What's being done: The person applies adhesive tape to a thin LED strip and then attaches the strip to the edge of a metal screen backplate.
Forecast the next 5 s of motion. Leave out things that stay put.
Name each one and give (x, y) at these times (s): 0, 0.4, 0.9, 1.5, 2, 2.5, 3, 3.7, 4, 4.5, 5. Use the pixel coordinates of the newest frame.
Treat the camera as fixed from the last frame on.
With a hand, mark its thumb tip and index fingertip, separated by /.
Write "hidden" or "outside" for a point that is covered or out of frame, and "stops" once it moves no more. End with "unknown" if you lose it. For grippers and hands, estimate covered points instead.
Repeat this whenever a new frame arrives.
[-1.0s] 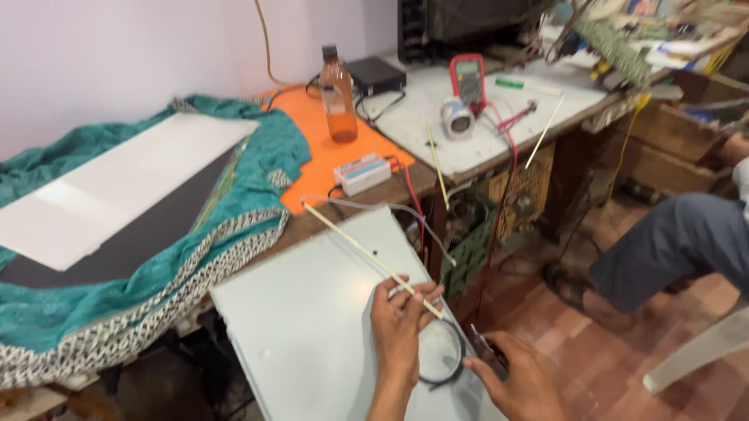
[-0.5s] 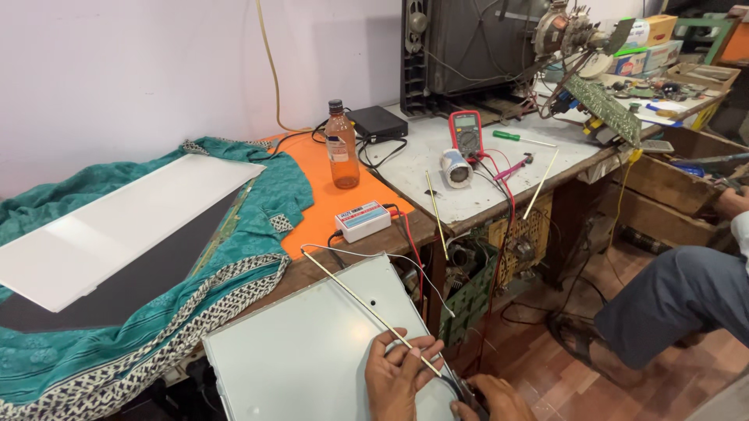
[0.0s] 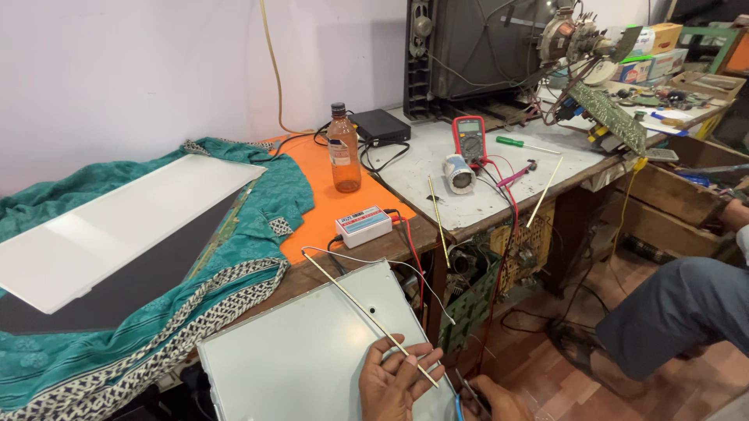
thin LED strip with wires: (370, 319) (375, 322) (376, 325) (381, 330) (378, 338) (331, 352) (318, 358) (338, 410) outside outside outside
blue adhesive tape roll: (458, 407) (455, 401) (501, 301) (466, 209) stops
small dark-handled cutters: (473, 396) (471, 392) (520, 279) (488, 225) (468, 191) (478, 205) stops
left hand: (409, 348)/(402, 339) (413, 352)/(404, 341) (416, 357)/(406, 342) (421, 366)/(411, 352) (413, 381)/(404, 359) outside/(334, 406) outside outside (367, 355)/(362, 356) (371, 341)/(377, 342) (363, 371)/(365, 353)
right hand: (467, 403)/(470, 396) (459, 394)/(463, 371) (511, 283)/(518, 271) (469, 196)/(479, 183) (459, 198)/(469, 178) (387, 272)/(375, 231) (365, 333)/(365, 300) (376, 321)/(370, 321) (379, 327)/(373, 328) (382, 329)/(373, 328) (374, 334)/(367, 334)

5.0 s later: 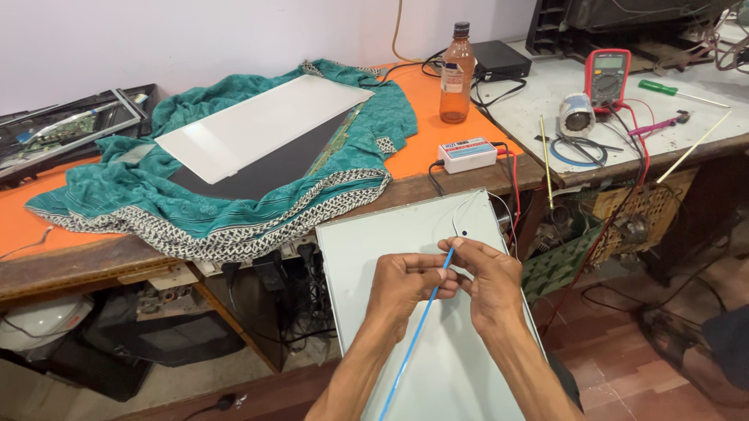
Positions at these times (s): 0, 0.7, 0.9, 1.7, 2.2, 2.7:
thin LED strip with wires: (417, 334) (423, 333) (423, 335) (423, 343) (430, 312) (431, 296)
left hand: (444, 272)/(447, 260) (447, 271)/(452, 260) (447, 272)/(454, 261) (438, 305)/(444, 285) (413, 351)/(423, 323) (382, 384)/(398, 322)
right hand: (459, 244)/(451, 244) (462, 244)/(451, 247) (463, 243)/(453, 247) (461, 240)/(452, 244) (478, 219)/(471, 222) (480, 215)/(474, 219)

